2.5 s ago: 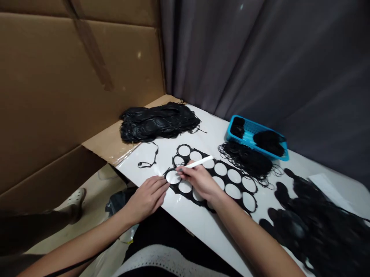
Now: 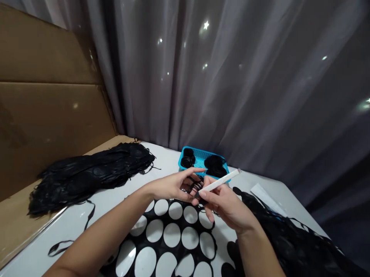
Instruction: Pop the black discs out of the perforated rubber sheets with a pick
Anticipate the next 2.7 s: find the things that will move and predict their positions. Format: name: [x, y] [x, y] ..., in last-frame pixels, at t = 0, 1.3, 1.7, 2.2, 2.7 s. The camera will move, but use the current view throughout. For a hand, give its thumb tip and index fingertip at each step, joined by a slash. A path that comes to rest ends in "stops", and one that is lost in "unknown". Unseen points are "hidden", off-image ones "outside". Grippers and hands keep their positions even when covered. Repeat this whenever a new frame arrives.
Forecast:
white pick tool: [220, 182] [228, 175] [233, 175] [238, 160] [245, 168]
emptied perforated black rubber sheet: [165, 240] [165, 240] [165, 240] [161, 247] [159, 247]
bunch of black rubber rings: [195, 189] [198, 177] [199, 175] [216, 165] [216, 171]
left hand: [194, 203]/[208, 172] [190, 170]/[194, 161] [188, 167]/[191, 161] [205, 239]/[204, 238] [205, 237]/[205, 238]
right hand: [198, 191]/[205, 194] [209, 175]/[218, 181] [210, 173]/[217, 180] [218, 162]/[226, 165] [230, 163]/[232, 168]

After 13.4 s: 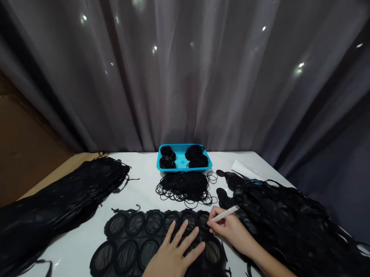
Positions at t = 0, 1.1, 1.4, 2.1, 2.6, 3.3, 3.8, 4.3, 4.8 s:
white pick tool: [224, 215] [235, 202] [235, 261] [235, 256] [235, 266] [240, 253] [238, 255] [254, 226] [277, 206]
black rubber sheet with discs: [159, 245] [159, 245] [159, 245] [159, 245] [159, 245] [160, 255] [161, 255] [161, 255] [160, 246]
black rubber disc: [205, 221] [223, 195] hidden hidden hidden hidden hidden hidden hidden
black rubber disc: [213, 251] [213, 251] [213, 251] [213, 251] [213, 251] [211, 248] [212, 248] [238, 211] hidden
left hand: [193, 274]/[206, 245] outside/[205, 251] outside/[211, 273] outside outside outside/[214, 261] outside/[219, 266] outside/[217, 268] [198, 207]/[198, 210]
right hand: [208, 222]/[212, 224] [226, 196]/[225, 200] [216, 254]/[214, 259] [215, 258]/[223, 266] [214, 260]/[218, 271] [220, 254]/[225, 264] [218, 255]/[225, 265] [241, 218]/[236, 215] [259, 197]/[262, 206]

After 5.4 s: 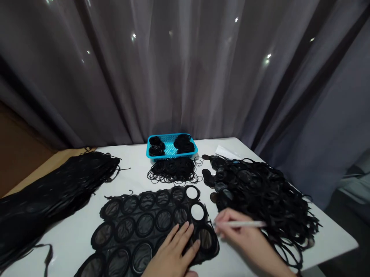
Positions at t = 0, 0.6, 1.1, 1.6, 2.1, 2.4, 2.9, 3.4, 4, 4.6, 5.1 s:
white pick tool: [243, 224] [226, 239] [237, 214] [206, 242] [205, 246] [202, 262] [200, 212] [194, 214] [206, 188] [188, 193] [185, 209]
black rubber disc: [205, 239] [203, 239] [224, 194] hidden hidden hidden hidden hidden hidden hidden hidden
black rubber disc: hidden hidden hidden [180, 220] [180, 220] [180, 220] [180, 220] [179, 221] [191, 185] hidden hidden
left hand: [192, 273]/[200, 244] outside/[205, 254] outside/[205, 255] outside/[186, 264] outside/[187, 267] outside/[188, 265] outside/[183, 244] [171, 266]/[181, 234] [173, 269]/[182, 233] [174, 240]/[178, 211] [173, 240]/[178, 210]
right hand: [219, 219]/[220, 227] [209, 241]/[214, 250] [227, 209]/[222, 206] [190, 248]/[190, 256] [190, 252]/[194, 259] [190, 263]/[187, 267] [188, 210]/[187, 215] [182, 220]/[184, 226] [195, 185]/[194, 189] [178, 198]/[180, 204] [177, 204]/[172, 207]

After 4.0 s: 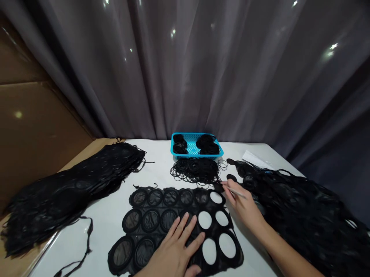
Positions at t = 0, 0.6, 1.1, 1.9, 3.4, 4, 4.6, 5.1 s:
white pick tool: [236, 192] [214, 194] [210, 209] [197, 195] [199, 220] [198, 221] [220, 216] [207, 255]
black rubber disc: hidden hidden hidden [184, 221] [184, 221] [182, 224] [199, 205] hidden
left hand: [195, 266]/[207, 234] [196, 237]/[201, 210] [195, 237]/[202, 209] [181, 239]/[185, 210] [156, 233]/[152, 206] [170, 271]/[184, 240] outside/[187, 253] outside/[187, 273]
right hand: [223, 187]/[221, 191] [203, 197]/[204, 203] [201, 203]/[195, 205] [186, 198]/[185, 202] [188, 222]/[186, 228] [186, 225]/[186, 232] [205, 207]/[199, 206] [192, 259]/[194, 270]

